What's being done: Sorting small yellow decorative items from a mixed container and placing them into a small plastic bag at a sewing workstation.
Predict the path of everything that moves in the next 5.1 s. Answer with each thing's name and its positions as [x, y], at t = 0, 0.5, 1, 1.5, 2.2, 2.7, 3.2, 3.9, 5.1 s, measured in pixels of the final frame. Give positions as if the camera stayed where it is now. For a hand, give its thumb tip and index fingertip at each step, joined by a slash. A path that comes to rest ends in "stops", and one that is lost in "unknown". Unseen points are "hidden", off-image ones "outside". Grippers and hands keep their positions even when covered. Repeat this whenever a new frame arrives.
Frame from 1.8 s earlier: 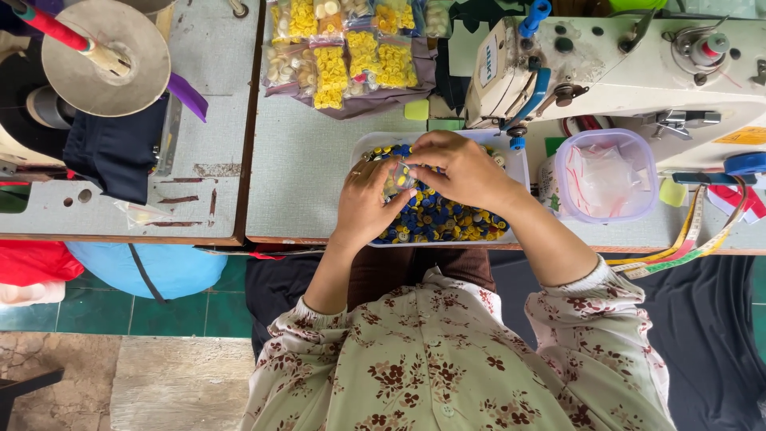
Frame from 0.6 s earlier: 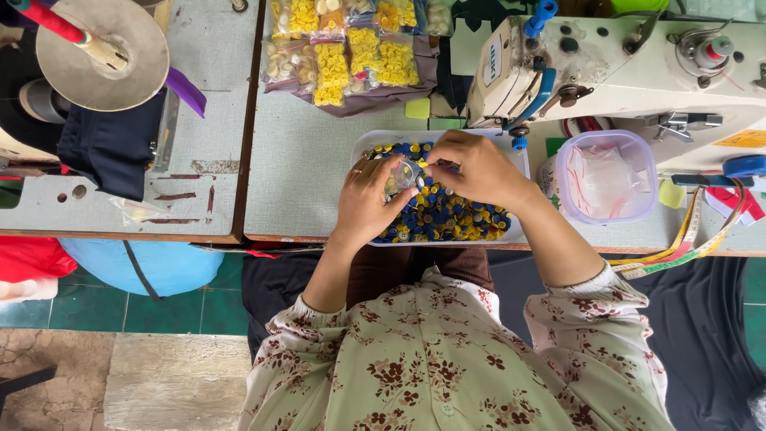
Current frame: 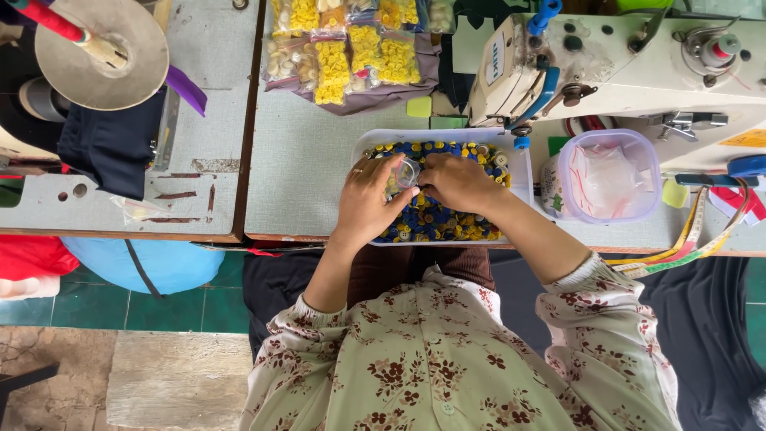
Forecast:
small clear plastic bag: [401, 176] [402, 176] [402, 178] [403, 177] [403, 177] [403, 177] [402, 179] [393, 171] [387, 167]
left hand: [414, 189]/[402, 157] [415, 188]/[402, 158] [413, 190]/[404, 159] [413, 190]/[403, 160] [414, 189]/[404, 159] [413, 188]/[402, 158] [413, 188]/[401, 161] [404, 173]/[395, 151] [400, 168]/[388, 148]
right hand: [426, 190]/[426, 186] [438, 190]/[439, 189] [414, 168]/[411, 163] [436, 187]/[437, 190] [449, 169]/[450, 173] [434, 188]/[431, 188] [418, 172]/[404, 171] [415, 179]/[410, 172] [413, 167]/[409, 165]

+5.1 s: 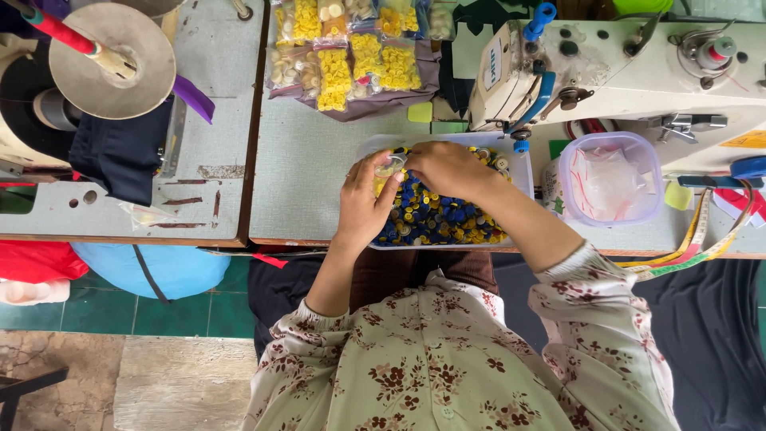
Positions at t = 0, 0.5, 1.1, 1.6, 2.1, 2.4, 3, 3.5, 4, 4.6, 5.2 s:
right hand: [414, 172]/[410, 170] [429, 162]/[425, 167] [430, 159]/[420, 161] [416, 166]/[412, 155] [423, 156]/[414, 155] [415, 148]/[405, 147] [415, 161]/[413, 154] [421, 155]/[416, 154] [402, 161]/[393, 161] [416, 162]/[408, 166] [404, 156]/[404, 149]

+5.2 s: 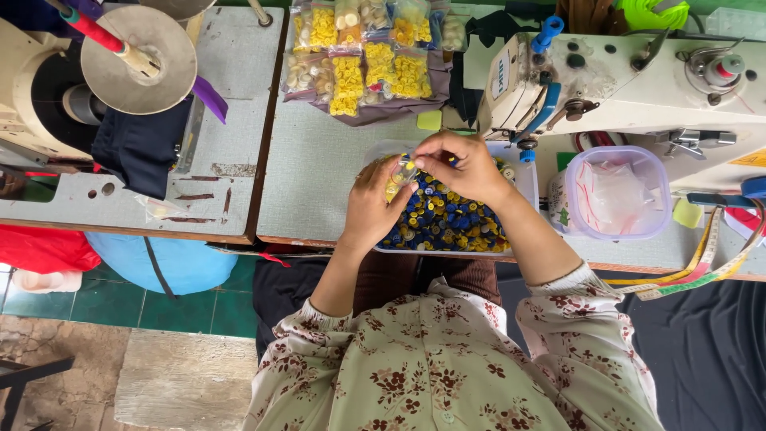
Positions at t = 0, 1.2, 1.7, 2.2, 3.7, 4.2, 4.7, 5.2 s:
right hand: [414, 159]/[414, 152] [429, 171]/[424, 168] [429, 179]/[428, 178] [430, 179]/[429, 177] [434, 181]/[432, 179] [441, 183]/[438, 182] [424, 168]/[409, 162] [429, 181]/[430, 184]

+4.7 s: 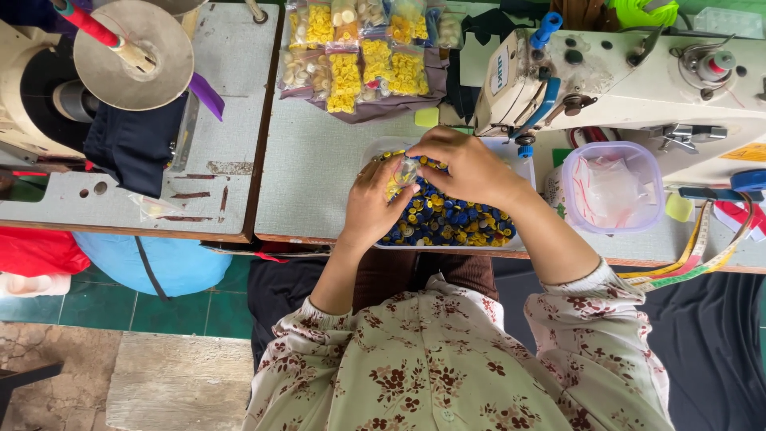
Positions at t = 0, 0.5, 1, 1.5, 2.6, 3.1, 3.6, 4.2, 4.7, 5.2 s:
small clear plastic bag: [401, 176] [401, 175] [401, 176] [400, 175] [383, 169] [387, 168] [384, 168] [382, 165] [385, 171] [380, 164]
left hand: [415, 186]/[401, 159] [416, 185]/[401, 157] [415, 185]/[399, 157] [414, 184]/[400, 157] [383, 165]/[380, 146] [398, 169]/[381, 142] [398, 169]/[381, 142] [397, 169]/[378, 141] [401, 173]/[384, 145] [398, 170]/[377, 141]
right hand: [422, 164]/[407, 158] [425, 178]/[426, 181] [443, 169]/[433, 167] [434, 191]/[430, 195] [407, 202]/[399, 186] [451, 175]/[439, 171] [422, 169]/[420, 168] [404, 175]/[404, 176] [398, 155]/[386, 158] [417, 167]/[401, 165]

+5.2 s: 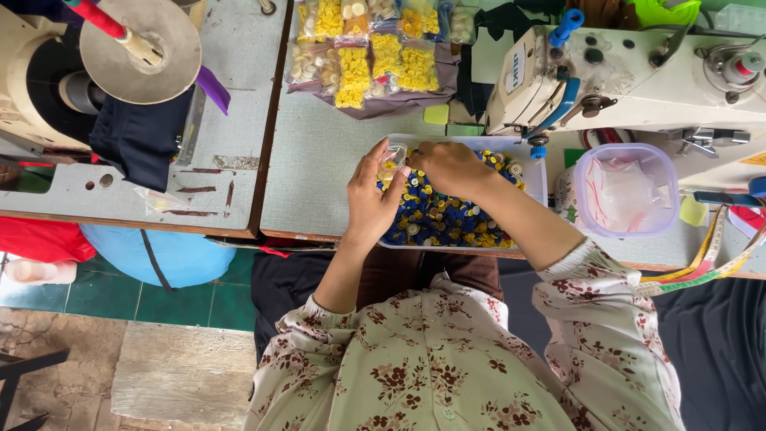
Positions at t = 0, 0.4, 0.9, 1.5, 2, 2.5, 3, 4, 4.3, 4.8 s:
left hand: [408, 169]/[388, 140] [408, 170]/[389, 140] [408, 169]/[389, 141] [409, 171]/[392, 142] [404, 168]/[389, 141] [404, 169]/[389, 141] [405, 168]/[390, 141] [417, 176]/[401, 147] [417, 178]/[401, 148] [411, 171]/[395, 144]
right hand: [426, 165]/[411, 163] [405, 183]/[402, 176] [439, 182]/[429, 176] [427, 136]/[415, 135] [400, 187]/[402, 185] [400, 182]/[405, 185] [398, 182]/[411, 189] [440, 164]/[434, 166] [419, 153]/[406, 154] [415, 192]/[416, 189]

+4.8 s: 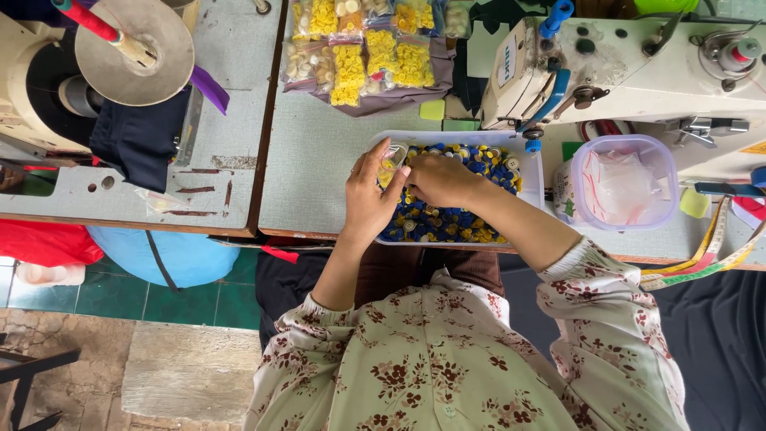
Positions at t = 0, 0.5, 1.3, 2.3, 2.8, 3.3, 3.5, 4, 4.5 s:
right hand: [412, 188]/[414, 186] [408, 196]/[402, 189] [424, 146]/[416, 151] [402, 191]/[407, 188] [417, 186]/[415, 188] [407, 148]/[397, 147] [421, 166]/[411, 169] [421, 185]/[411, 184] [432, 164]/[425, 163]

